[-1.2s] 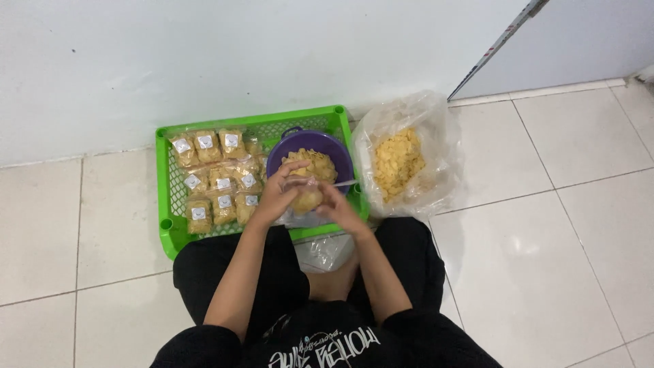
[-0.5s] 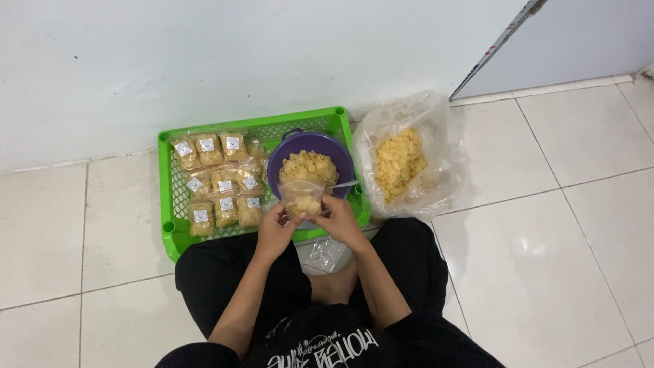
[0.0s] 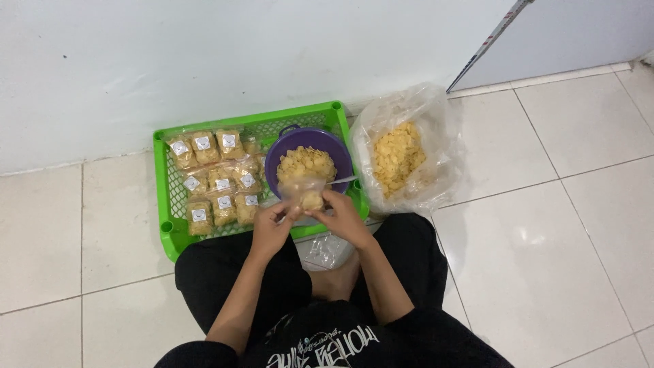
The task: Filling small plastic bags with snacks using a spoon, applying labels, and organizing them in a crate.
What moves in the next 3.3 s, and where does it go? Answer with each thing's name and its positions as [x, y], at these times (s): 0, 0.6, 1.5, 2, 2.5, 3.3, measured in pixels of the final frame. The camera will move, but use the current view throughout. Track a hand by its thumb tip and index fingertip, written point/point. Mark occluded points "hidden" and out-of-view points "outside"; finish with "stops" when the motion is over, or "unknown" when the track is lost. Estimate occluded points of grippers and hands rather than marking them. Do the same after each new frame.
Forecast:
small clear plastic bag of yellow snacks: [305, 197] [302, 204] [297, 198] [301, 202] [301, 209] [303, 217]
right hand: [302, 215]/[312, 205] [299, 222]/[303, 203] [305, 220]/[308, 193] [306, 213]/[310, 199] [311, 212]/[315, 204] [312, 213]/[310, 208]

